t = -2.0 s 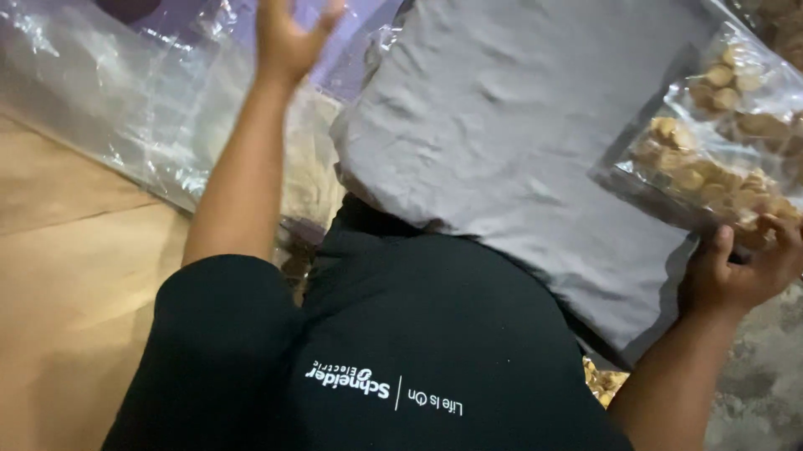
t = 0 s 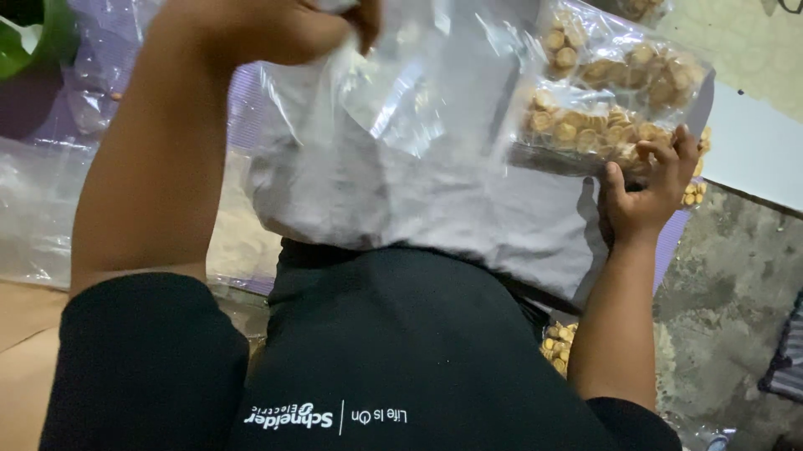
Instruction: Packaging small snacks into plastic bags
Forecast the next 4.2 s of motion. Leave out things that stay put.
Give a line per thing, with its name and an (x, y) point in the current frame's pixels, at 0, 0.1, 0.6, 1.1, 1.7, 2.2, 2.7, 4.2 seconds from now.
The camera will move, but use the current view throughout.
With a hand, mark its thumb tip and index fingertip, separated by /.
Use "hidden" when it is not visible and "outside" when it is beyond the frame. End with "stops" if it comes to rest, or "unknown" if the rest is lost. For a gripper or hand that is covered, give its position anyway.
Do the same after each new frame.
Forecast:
large clear plastic bag: (420, 69) (490, 106) (404, 99) (387, 102) (390, 93) (405, 116) (417, 136) (455, 160)
left hand: (344, 40)/(386, 66) (406, 79)/(454, 65) (417, 164)/(416, 109) (489, 191)/(455, 167) (467, 178)/(451, 175) (468, 213)/(449, 203) (526, 367)/(551, 296) (485, 229)/(478, 221)
right hand: (616, 163)/(639, 148) (618, 161)/(639, 148) (614, 161)/(638, 148) (612, 162)/(637, 149) (612, 164)/(642, 146) (462, 228)/(469, 214) (427, 203)/(443, 144) (499, 208)/(497, 172)

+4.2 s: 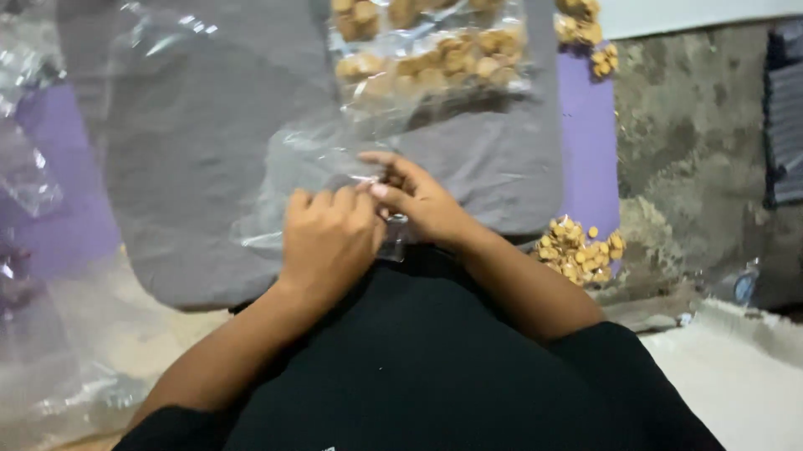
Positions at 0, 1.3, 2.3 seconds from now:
large clear plastic bag: (307, 169) (386, 165) (357, 187)
small packet of round crackers: hidden (582, 201) (342, 163)
left hand: (372, 217)/(361, 214) (361, 210)/(342, 245) (414, 227)/(387, 250)
right hand: (376, 191)/(363, 156) (577, 205)/(583, 200) (381, 188)/(372, 168)

